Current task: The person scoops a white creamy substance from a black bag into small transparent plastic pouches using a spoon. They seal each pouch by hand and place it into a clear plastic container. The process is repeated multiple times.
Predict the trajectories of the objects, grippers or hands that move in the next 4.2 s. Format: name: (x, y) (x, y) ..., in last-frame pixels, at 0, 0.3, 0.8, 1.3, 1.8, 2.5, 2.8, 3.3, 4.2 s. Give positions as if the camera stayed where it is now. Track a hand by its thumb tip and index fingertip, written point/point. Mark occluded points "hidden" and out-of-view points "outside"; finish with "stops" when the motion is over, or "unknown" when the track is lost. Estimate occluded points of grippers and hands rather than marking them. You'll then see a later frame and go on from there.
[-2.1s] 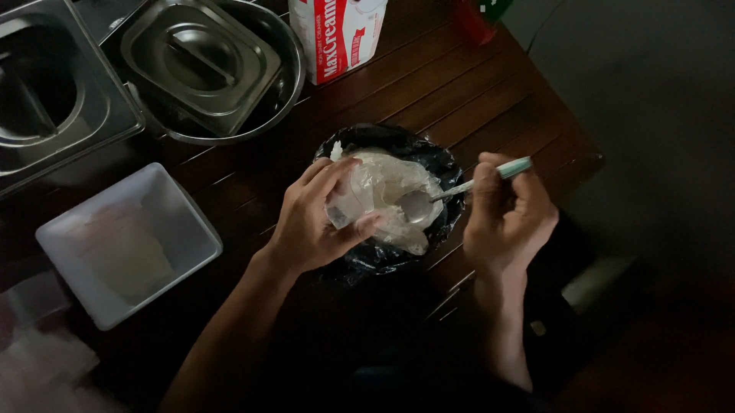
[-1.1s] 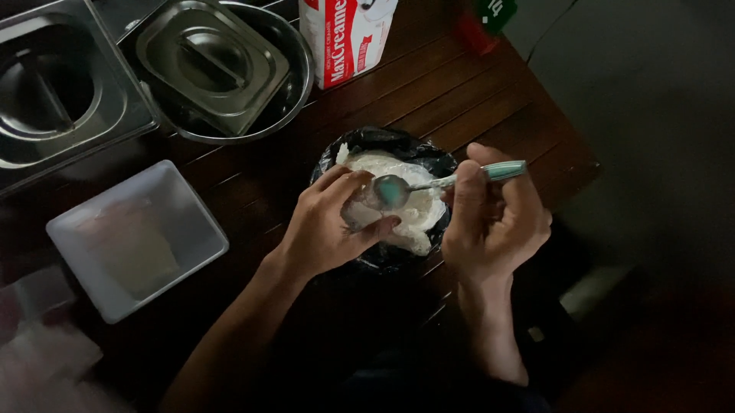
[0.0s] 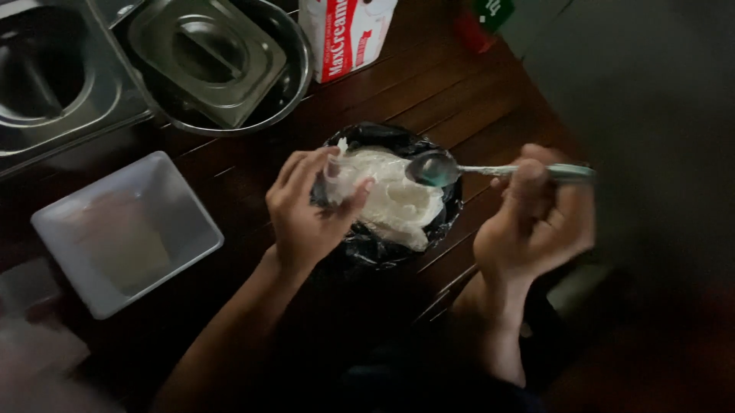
metal spoon: (491, 171) (470, 183) (475, 183) (487, 171) (404, 197) (478, 172) (439, 184) (432, 187) (432, 187)
small clear zip pouch: (341, 181) (345, 183) (358, 192) (368, 200) (352, 199) (328, 188) (302, 172) (279, 180) (58, 329)
left hand: (370, 181)/(342, 154) (375, 176)/(352, 150) (387, 195)/(366, 160) (393, 212)/(376, 171) (387, 195)/(353, 158) (364, 185)/(321, 152) (338, 165)/(296, 136) (324, 175)/(271, 151) (78, 327)/(36, 305)
right hand: (538, 168)/(528, 156) (494, 167)/(488, 165) (509, 162)/(497, 161) (532, 150)/(524, 140) (420, 189)/(417, 179) (541, 172)/(534, 155) (460, 173)/(455, 169) (478, 173)/(531, 149) (76, 300)/(41, 308)

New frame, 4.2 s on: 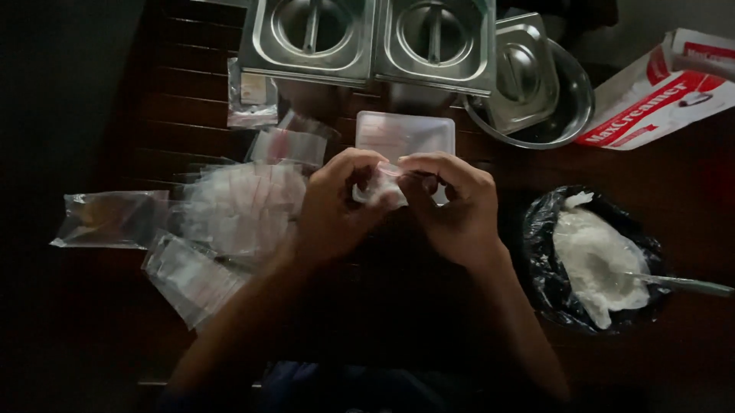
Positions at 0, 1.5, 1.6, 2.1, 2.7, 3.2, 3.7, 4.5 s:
small clear zip pouch: (385, 186) (405, 183) (409, 182) (411, 177) (404, 188) (417, 176) (415, 184) (381, 155)
left hand: (396, 193)/(383, 164) (411, 206)/(400, 210) (414, 207)/(402, 207) (399, 192)/(393, 197) (405, 204)/(398, 189) (404, 200)/(397, 177) (396, 202)/(392, 180) (363, 196)/(363, 177)
right hand: (404, 177)/(398, 167) (422, 192)/(445, 146) (429, 189)/(449, 144) (410, 204)/(429, 141) (416, 199)/(420, 159) (408, 194)/(421, 154) (416, 186)/(430, 160) (391, 173)/(393, 131)

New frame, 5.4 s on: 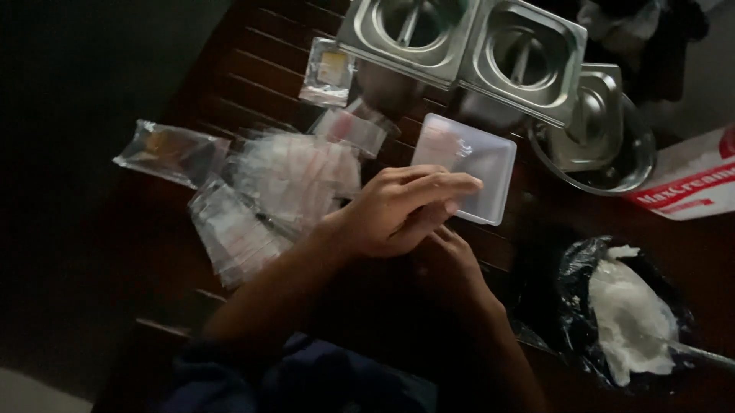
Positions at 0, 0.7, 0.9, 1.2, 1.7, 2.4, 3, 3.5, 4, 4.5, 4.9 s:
small clear zip pouch: hidden hidden hidden hidden (318, 223) (534, 237) (532, 242) (509, 245) (506, 239) (507, 242) (534, 252)
left hand: (450, 200)/(485, 184) (218, 246)/(245, 213) (227, 260)/(252, 222) (231, 255)/(268, 216) (329, 252)/(342, 199) (541, 258)/(557, 216) (536, 257)/(544, 224) (525, 263)/(532, 231) (527, 263)/(528, 221) (526, 260)/(523, 221) (552, 272)/(554, 235)
right hand: (414, 261)/(407, 237) (416, 273)/(406, 240) (413, 271)/(407, 239) (409, 258)/(401, 231) (414, 243)/(407, 228) (571, 228)/(576, 220) (554, 240)/(539, 236) (529, 240)/(530, 240) (526, 240)/(527, 235) (567, 233)/(574, 218) (673, 278)/(675, 270)

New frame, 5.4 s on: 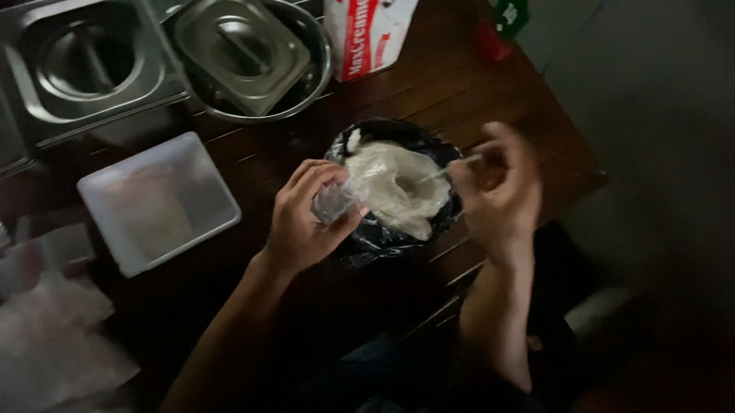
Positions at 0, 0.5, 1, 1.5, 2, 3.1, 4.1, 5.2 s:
metal spoon: (446, 171) (443, 175) (469, 166) (493, 159) (432, 161) (355, 189) (479, 160) (493, 160)
small clear zip pouch: (335, 201) (341, 182) (345, 189) (351, 195) (349, 194) (319, 196) (333, 192) (348, 191)
left hand: (365, 200)/(347, 174) (369, 184)/(356, 155) (370, 194)/(363, 162) (380, 203)/(366, 164) (380, 196)/(361, 159) (357, 196)/(310, 164) (362, 193)/(337, 160) (377, 197)/(359, 158)
right hand: (452, 165)/(489, 130) (443, 164)/(441, 161) (483, 147)/(483, 150) (509, 138)/(510, 136) (444, 145)/(447, 137) (364, 184)/(368, 169) (515, 150)/(512, 146) (530, 138)/(522, 140)

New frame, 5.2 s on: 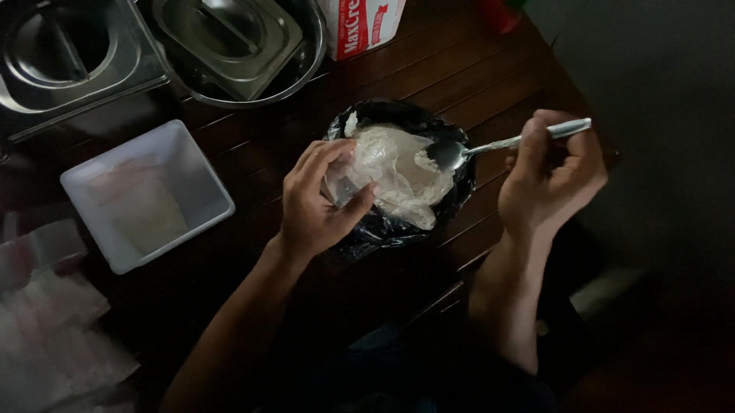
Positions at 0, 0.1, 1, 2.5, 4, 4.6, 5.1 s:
metal spoon: (501, 143) (504, 142) (397, 137) (463, 128) (458, 151) (494, 138) (404, 142)
small clear zip pouch: (345, 180) (347, 182) (330, 181) (332, 171) (349, 184) (355, 182) (331, 178)
left hand: (376, 186)/(356, 145) (378, 188)/(358, 148) (363, 178)/(329, 144) (357, 180)/(324, 149) (383, 190)/(357, 148) (386, 190)/(359, 148) (362, 177)/(333, 140)
right hand: (543, 118)/(533, 121) (546, 119)/(537, 118) (414, 118)/(422, 104) (518, 109)/(511, 104) (483, 134)/(482, 125) (548, 116)/(534, 107) (437, 120)/(430, 102)

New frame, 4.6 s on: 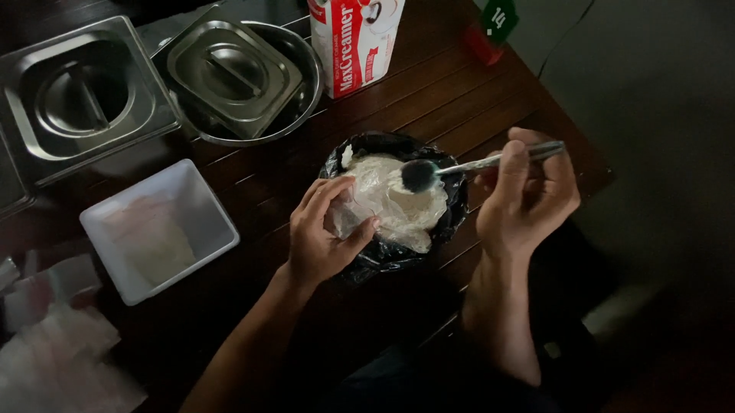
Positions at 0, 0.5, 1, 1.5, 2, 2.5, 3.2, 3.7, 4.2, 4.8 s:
metal spoon: (478, 164) (392, 172) (317, 196) (348, 171) (430, 181) stops
small clear zip pouch: (350, 210) (327, 207) (305, 203) (294, 199) (300, 201) (306, 204) (114, 269) (134, 286) (141, 272) (145, 260)
left hand: (379, 216)/(353, 178) (356, 205)/(328, 172) (330, 203)/(287, 178) (315, 200)/(274, 176) (321, 204)/(286, 183) (327, 210)/(291, 184) (135, 250)/(89, 251) (136, 265)/(131, 267) (125, 264)/(122, 266) (141, 265)/(136, 272)
right hand: (524, 143)/(511, 135) (419, 152)/(412, 136) (314, 194)/(304, 174) (373, 172)/(368, 170) (441, 170)/(439, 168) (433, 174)/(453, 160) (131, 252)/(97, 245) (134, 269)/(102, 276) (150, 256)/(134, 246) (147, 256)/(137, 210)

